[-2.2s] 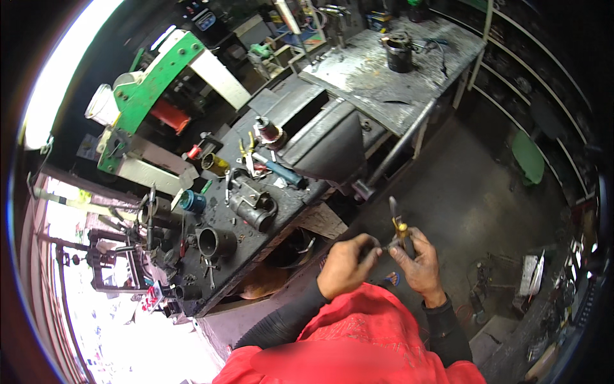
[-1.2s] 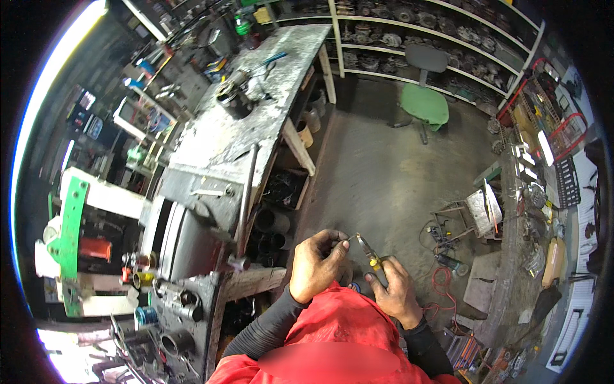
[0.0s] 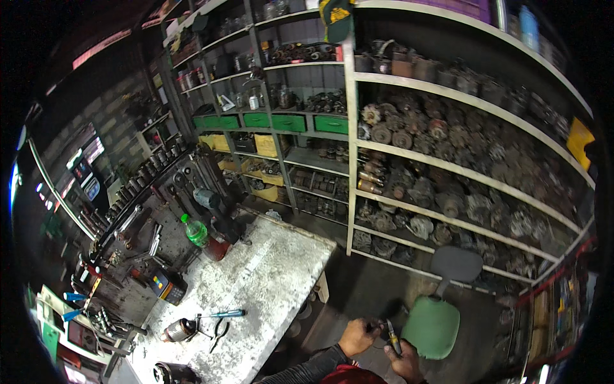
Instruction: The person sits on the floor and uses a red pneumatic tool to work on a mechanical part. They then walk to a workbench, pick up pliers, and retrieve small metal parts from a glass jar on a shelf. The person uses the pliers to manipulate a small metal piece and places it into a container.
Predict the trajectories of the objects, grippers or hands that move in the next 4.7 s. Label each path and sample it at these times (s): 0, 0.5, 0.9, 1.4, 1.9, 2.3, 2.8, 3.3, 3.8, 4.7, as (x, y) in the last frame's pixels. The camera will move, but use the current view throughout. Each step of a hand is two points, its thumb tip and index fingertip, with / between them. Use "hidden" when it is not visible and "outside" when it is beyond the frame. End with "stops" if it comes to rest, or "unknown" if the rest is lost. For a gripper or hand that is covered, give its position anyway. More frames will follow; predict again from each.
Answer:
yellow-handled pliers: (393, 339) (378, 219) (333, 187) (289, 169) (271, 163) (271, 161) (274, 156) (282, 148) (305, 166) (366, 241)
short wire with ring terminal: (380, 324) (361, 206) (319, 184) (275, 163) (260, 160) (261, 158) (266, 156) (276, 161) (299, 177) hidden
left hand: (379, 331)/(380, 324) (365, 207)/(364, 208) (318, 183)/(319, 186) (275, 162)/(271, 163) (261, 159)/(256, 160) (262, 157)/(257, 161) (263, 154)/(259, 158) (255, 156)/(257, 155) (280, 175)/(282, 174) (252, 282)/(243, 271)
right hand: (387, 346)/(388, 348) (374, 227)/(377, 223) (335, 193)/(336, 186) (290, 173)/(293, 172) (272, 167)/(276, 169) (272, 163)/(274, 160) (278, 161)/(276, 154) (282, 151)/(283, 154) (304, 170)/(305, 173) (366, 245)/(369, 245)

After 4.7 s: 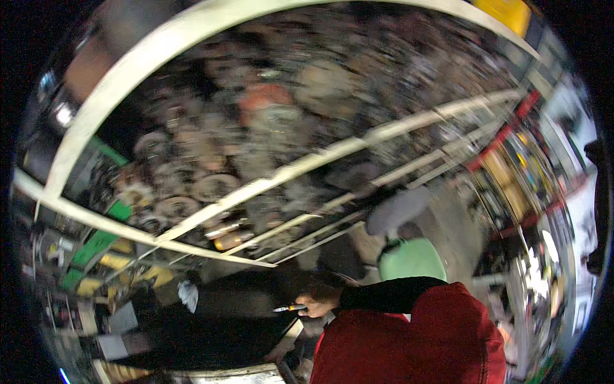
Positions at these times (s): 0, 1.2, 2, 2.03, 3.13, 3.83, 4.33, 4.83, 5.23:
yellow-handled pliers: (293, 307) (456, 263) (460, 248) (459, 248) (437, 216) (425, 217) (423, 216) (425, 222) (449, 246)
thin blue and black wire: hidden hidden hidden hidden (441, 225) (435, 233) (434, 234) (432, 237) (427, 267)
left hand: outside (456, 220)/(450, 216) (423, 178)/(420, 176) (425, 178)/(421, 176) (444, 225)/(441, 226) (438, 233)/(435, 233) (437, 233)/(435, 234) (436, 237)/(433, 239) (432, 268)/(428, 266)
right hand: (297, 314)/(300, 307) (456, 264)/(455, 269) (463, 249)/(460, 249) (462, 250)/(459, 249) (440, 221)/(436, 218) (426, 220)/(425, 222) (424, 220)/(421, 221) (430, 221)/(425, 220) (449, 254)/(445, 251)

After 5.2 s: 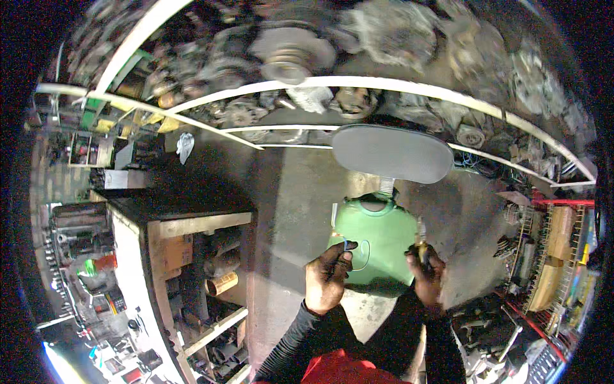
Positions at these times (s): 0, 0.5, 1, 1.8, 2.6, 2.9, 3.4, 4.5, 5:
yellow-handled pliers: (422, 247) (147, 229) (116, 147) (102, 134) (109, 130) hidden hidden hidden hidden
thin blue and black wire: (346, 248) (161, 279) (119, 177) (95, 142) (99, 134) hidden hidden hidden hidden
left hand: (349, 256)/(352, 248) (164, 292)/(172, 283) (113, 182)/(122, 177) (93, 141)/(96, 143) (99, 135)/(99, 135) (108, 131)/(110, 130) (102, 142)/(104, 141) (86, 127)/(88, 126) (86, 127)/(88, 125)
right hand: (412, 257)/(413, 249) (148, 252)/(156, 255) (116, 170)/(121, 165) (100, 141)/(104, 137) (106, 137)/(110, 134) (106, 134)/(110, 132) (94, 134)/(98, 132) (84, 114)/(89, 111) (84, 117)/(89, 114)

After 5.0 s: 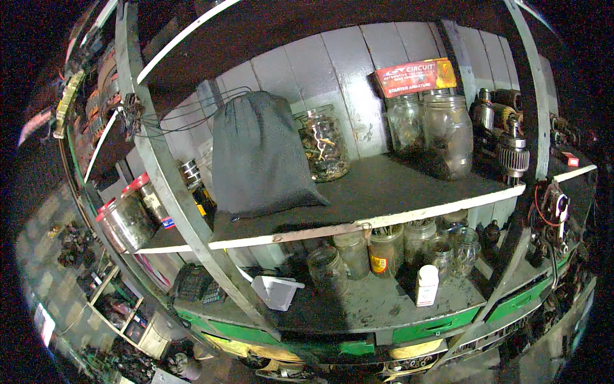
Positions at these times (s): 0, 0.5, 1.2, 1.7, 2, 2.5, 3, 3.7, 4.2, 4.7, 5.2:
yellow-handled pliers: hidden hidden hidden hidden hidden hidden (199, 298) (228, 324) (256, 325) (266, 325) hidden
thin blue and black wire: hidden hidden hidden hidden hidden hidden (181, 264) (209, 283) (238, 288) (255, 285) (261, 343)
glass jar of brass pieces: (323, 145) (323, 145) (332, 145) (331, 133) (351, 134) (351, 134) (351, 134) hidden hidden hidden hidden
dark drawstring bag: (261, 156) (261, 156) (261, 156) (261, 156) (255, 154) (235, 159) (182, 160) (289, 141) (307, 135) (297, 140) (297, 140)
clear glass jar for small metal parts: (188, 190) (188, 190) (188, 190) (188, 190) (188, 190) (188, 190) (188, 190) (188, 190) (188, 190) (188, 190) (221, 186)
left hand: (281, 366)/(281, 362) (269, 358)/(271, 354) (274, 356)/(276, 351) (278, 354)/(280, 349) (278, 354)/(280, 347) (242, 298)/(241, 283) (177, 269)/(183, 261) (209, 293)/(211, 285) (238, 296)/(241, 290) (256, 295)/(258, 289) (260, 351)/(261, 345)
right hand: (322, 350)/(324, 344) outside (313, 132)/(339, 106) (319, 119)/(337, 95) (270, 163)/(307, 127) (249, 181)/(288, 120) (195, 219)/(189, 150) (307, 132)/(322, 89) (328, 131)/(341, 93) (313, 162)/(296, 116) (224, 173)/(229, 149)

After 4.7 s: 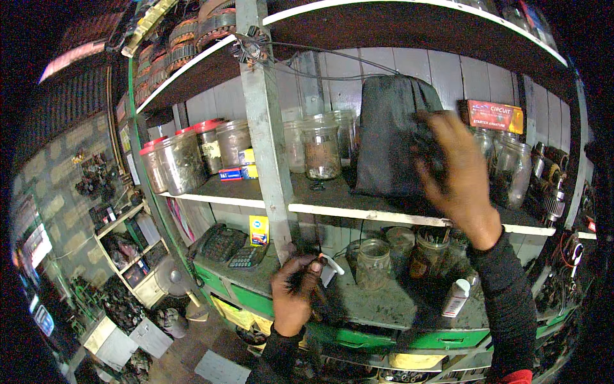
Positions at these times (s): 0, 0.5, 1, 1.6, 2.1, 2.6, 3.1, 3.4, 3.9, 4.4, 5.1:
thin blue and black wire: (319, 257) (297, 318) hidden hidden hidden hidden hidden hidden hidden hidden hidden
clear glass jar for small metal parts: (322, 148) (319, 152) (323, 177) (302, 301) (305, 310) (306, 304) (312, 301) (308, 302) (316, 311) (298, 337) (268, 347)
pile of small metal parts: (322, 170) (322, 171) (319, 218) (314, 289) (319, 302) (324, 309) (332, 308) (331, 310) (332, 317) (305, 344) (288, 357)
left hand: (318, 267)/(319, 262) (295, 326)/(296, 320) (282, 317)/(281, 305) (272, 278)/(301, 259) (280, 281)/(299, 259) (286, 279)/(311, 264) (289, 274)/(306, 262) (286, 271)/(306, 260) (290, 284)/(310, 278) (267, 320)/(288, 317) (250, 360)/(244, 318)
right hand: (418, 159)/(421, 117) (314, 142)/(322, 122) (371, 224)/(360, 197) (330, 348)/(332, 350) (332, 352)/(327, 352) (323, 349)/(322, 347) (336, 343)/(328, 333) (331, 345)/(322, 333) (336, 349)/(328, 340) (316, 362)/(317, 350) (331, 362)/(306, 350)

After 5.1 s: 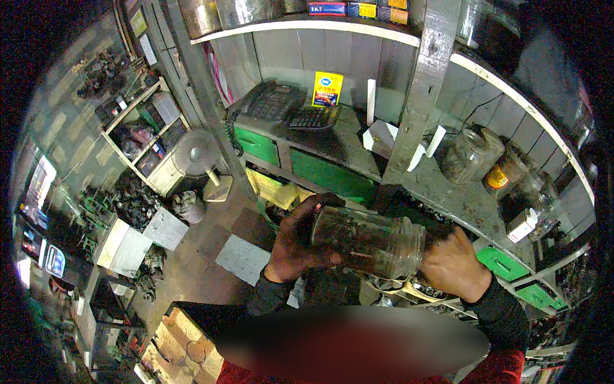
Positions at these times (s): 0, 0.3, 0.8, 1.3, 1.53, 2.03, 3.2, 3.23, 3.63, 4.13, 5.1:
thin blue and black wire: hidden (314, 206) (315, 209) (259, 224) hidden hidden hidden hidden hidden outside outside
clear glass jar for small metal parts: (367, 242) (371, 237) (373, 237) (335, 236) (315, 246) (286, 377) outside outside outside outside outside
pile of small metal parts: (369, 254) (372, 250) (375, 249) (332, 242) (312, 301) (286, 368) hidden hidden outside stops
left hand: (341, 263)/(330, 198) (343, 260)/(328, 192) (348, 263)/(331, 197) (293, 264)/(277, 216) (313, 296)/(271, 257) outside outside outside outside outside outside
right hand: (424, 265)/(398, 247) (418, 257)/(393, 239) (419, 264)/(398, 247) (393, 252)/(385, 225) (341, 234)/(319, 236) (266, 351)/(265, 360) outside outside outside outside outside

